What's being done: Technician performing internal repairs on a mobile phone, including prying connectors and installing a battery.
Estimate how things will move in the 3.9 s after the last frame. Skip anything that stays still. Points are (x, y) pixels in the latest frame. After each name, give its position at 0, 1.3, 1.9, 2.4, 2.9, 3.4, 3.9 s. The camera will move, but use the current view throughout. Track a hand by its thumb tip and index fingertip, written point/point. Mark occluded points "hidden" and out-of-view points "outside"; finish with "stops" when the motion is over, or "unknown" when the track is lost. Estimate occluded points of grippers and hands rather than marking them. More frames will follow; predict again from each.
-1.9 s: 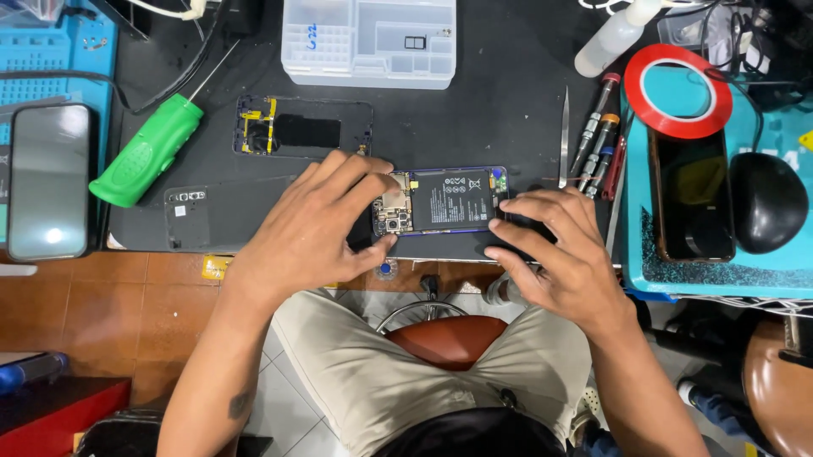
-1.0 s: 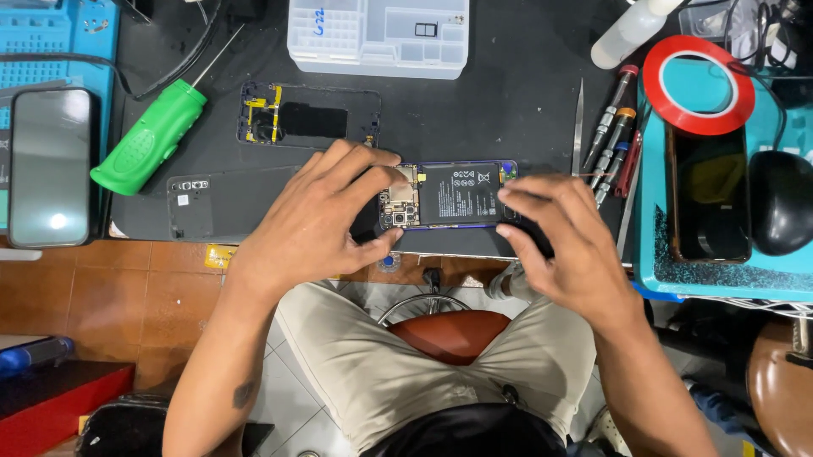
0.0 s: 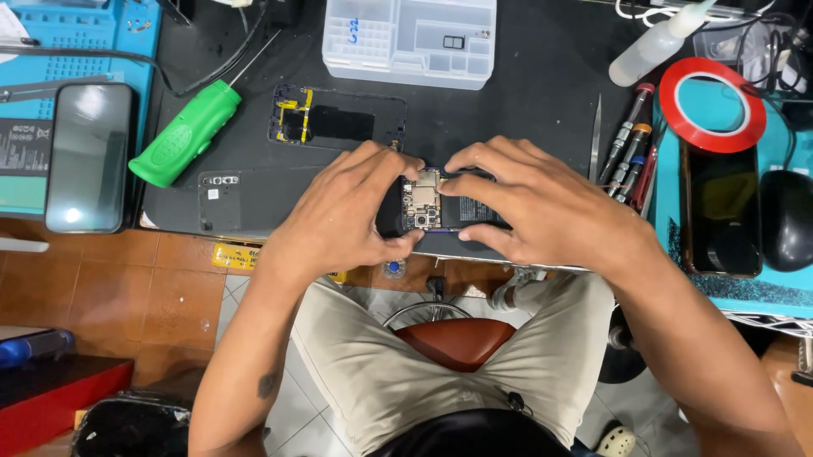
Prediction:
black phone battery: (470, 206) (470, 206) (480, 196) (483, 195) (484, 187) stops
metal tweezers: (596, 140) (574, 135) (568, 227) (572, 233) (578, 241) (591, 222) (583, 233)
left hand: (410, 235)/(411, 179) (413, 234)/(394, 194) (413, 235)/(394, 197) (416, 232)/(396, 193) (465, 257)/(441, 234) (480, 214)/(496, 206) (482, 223)/(496, 212)
right hand: (467, 235)/(449, 189) (604, 169)/(596, 131) (531, 224)/(526, 217) (508, 240)/(513, 239) (531, 225)/(532, 221) (528, 203)/(537, 208) (541, 227)/(538, 218)

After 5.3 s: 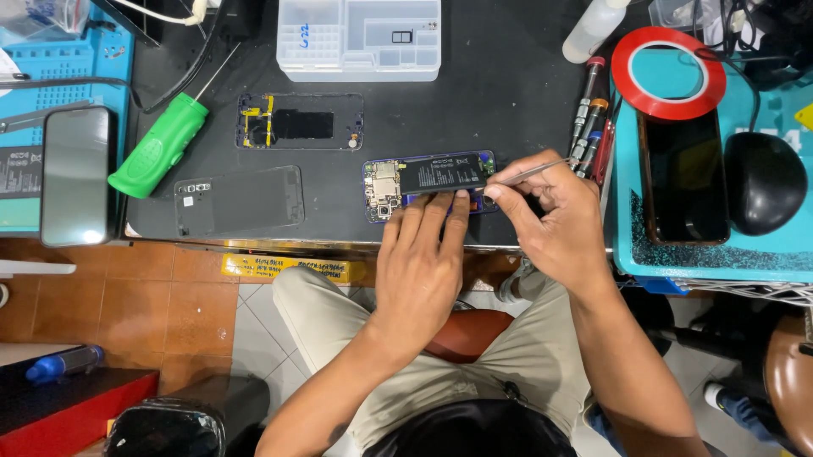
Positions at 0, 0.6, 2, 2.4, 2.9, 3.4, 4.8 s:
black phone battery: (441, 174) (440, 176) (440, 183) (439, 184) (439, 185) (442, 186) (427, 196)
metal tweezers: (526, 174) (526, 169) hidden hidden hidden hidden (443, 224)
left hand: (448, 227)/(463, 196) (457, 228)/(456, 200) (461, 257)/(461, 218) (449, 259)/(458, 217) (452, 271)/(454, 219) (459, 276)/(461, 219) (458, 270)/(460, 227)
right hand: (491, 181)/(495, 173) (491, 178)/(493, 171) (466, 208)/(455, 179) (470, 214)/(460, 164) (463, 170)/(473, 142) (497, 157)/(490, 160) (431, 178)/(405, 194)

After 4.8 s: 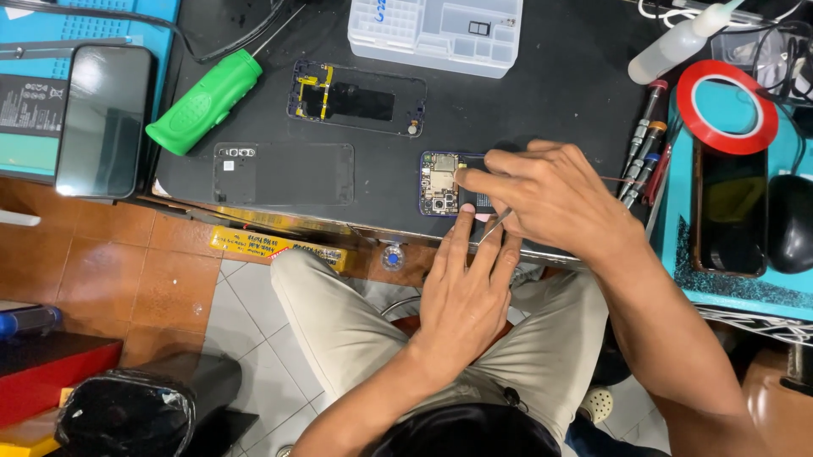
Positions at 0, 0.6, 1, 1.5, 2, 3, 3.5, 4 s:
opened blue phone chassis: (476, 184) (484, 187) (485, 188) (488, 185) (489, 187) (490, 213) (492, 210) (495, 196)
black phone battery: (480, 193) (496, 188) (498, 186) (502, 183) (500, 184) (506, 219) (506, 217) (508, 197)
metal tweezers: (497, 223) (535, 234) (608, 298) (659, 176) (610, 145) stops
left hand: (502, 272)/(517, 229) (497, 266)/(517, 221) (497, 260)/(519, 219) (504, 284)/(521, 235) (496, 282)/(506, 236) (489, 276)/(495, 258) (491, 274)/(497, 257) (500, 280)/(505, 265)
right hand: (498, 175)/(467, 188) (562, 185)/(497, 157) (592, 255)/(571, 229) (670, 209)/(665, 201) (544, 236)/(530, 214) (511, 269)/(543, 200) (510, 257)/(536, 195) (536, 238)/(536, 183)

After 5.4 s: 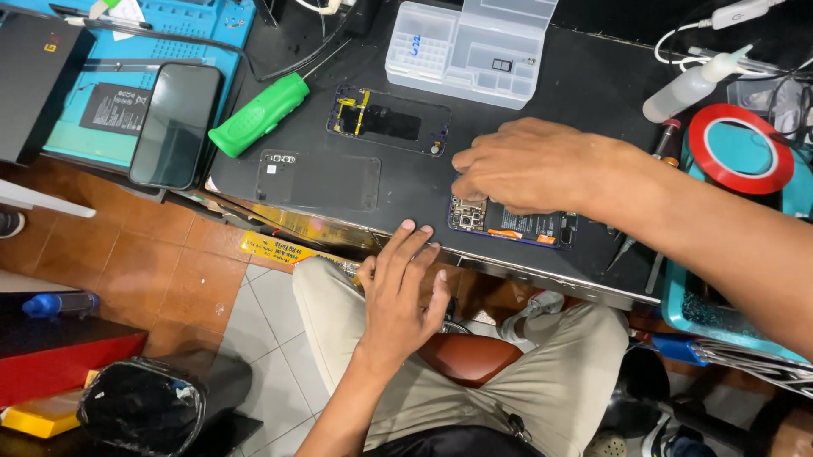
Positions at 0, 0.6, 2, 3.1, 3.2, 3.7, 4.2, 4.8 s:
phone back cover: (319, 180) (323, 184) (278, 351) (436, 291) (471, 295) (516, 309) (504, 282) (516, 289)
green rotary glue remover tool: (259, 114) (259, 114) (281, 119) (578, 320) (600, 334) (603, 354) (608, 362) (597, 360)
left hand: (441, 270)/(440, 249) (333, 212)/(316, 168) (246, 402)/(302, 304) (448, 305)/(443, 279) (483, 309)/(480, 281) (484, 299)/(530, 289) (469, 268)/(523, 243) (484, 287)/(540, 278)
right hand: (481, 200)/(495, 195) (637, 163)/(635, 138) (214, 146)/(263, 150) (555, 340)/(577, 304) (623, 347)/(593, 279) (628, 355)/(584, 315) (617, 364)/(592, 350) (592, 373)/(592, 331)

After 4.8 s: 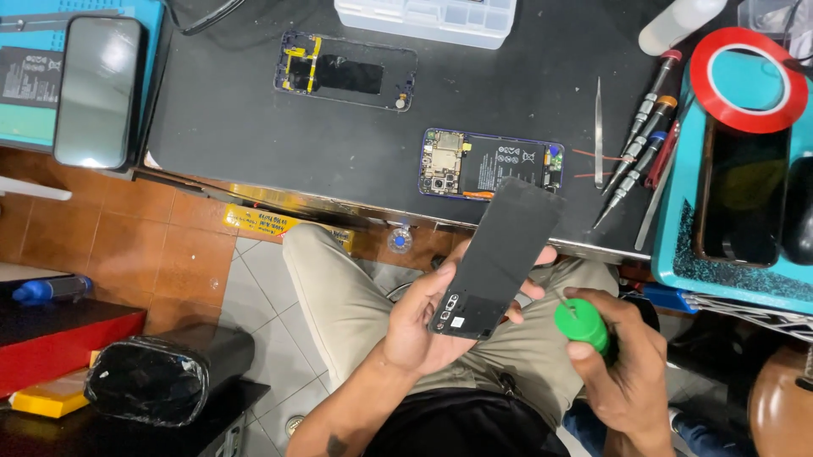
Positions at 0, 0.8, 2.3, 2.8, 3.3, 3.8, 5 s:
green rotary glue remover tool: (583, 325) (581, 315) (531, 343) (528, 349) (528, 345) (533, 347) (540, 358)
left hand: (455, 262)/(517, 247) (485, 297)/(507, 269) (487, 295)/(521, 287) (486, 292)/(505, 269) (486, 290)/(505, 268) (491, 297)/(511, 272) (485, 302)/(522, 281)
right hand: (576, 342)/(578, 297) (572, 336)/(581, 278) (519, 355)/(526, 302) (517, 358)/(528, 308) (518, 354)/(527, 304) (522, 360)/(529, 307) (528, 371)/(538, 313)

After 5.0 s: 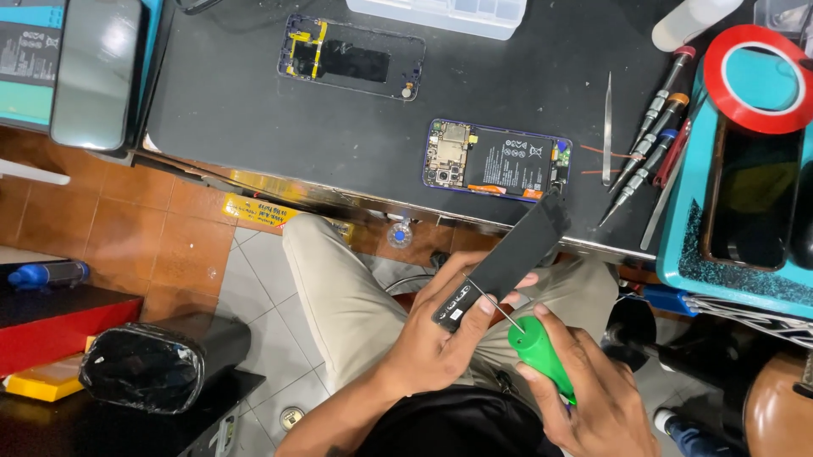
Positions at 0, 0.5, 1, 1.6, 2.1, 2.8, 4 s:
phone back cover: (500, 261) (500, 264) (499, 263) (501, 263) (503, 263) (502, 266) (460, 317)
green rotary glue remover tool: (540, 355) (539, 359) (538, 360) (536, 362) (534, 363) (534, 367) (609, 375)
left hand: (487, 296)/(525, 276) (485, 302)/(524, 279) (486, 303)/(524, 277) (486, 302)/(525, 283) (488, 301)/(526, 291) (487, 304)/(523, 292) (458, 292)/(471, 293)
right hand: (527, 367)/(539, 309) (526, 373)/(536, 314) (522, 372)/(536, 315) (523, 375)/(535, 316) (520, 377)/(530, 317) (519, 380)/(532, 320) (586, 382)/(609, 325)

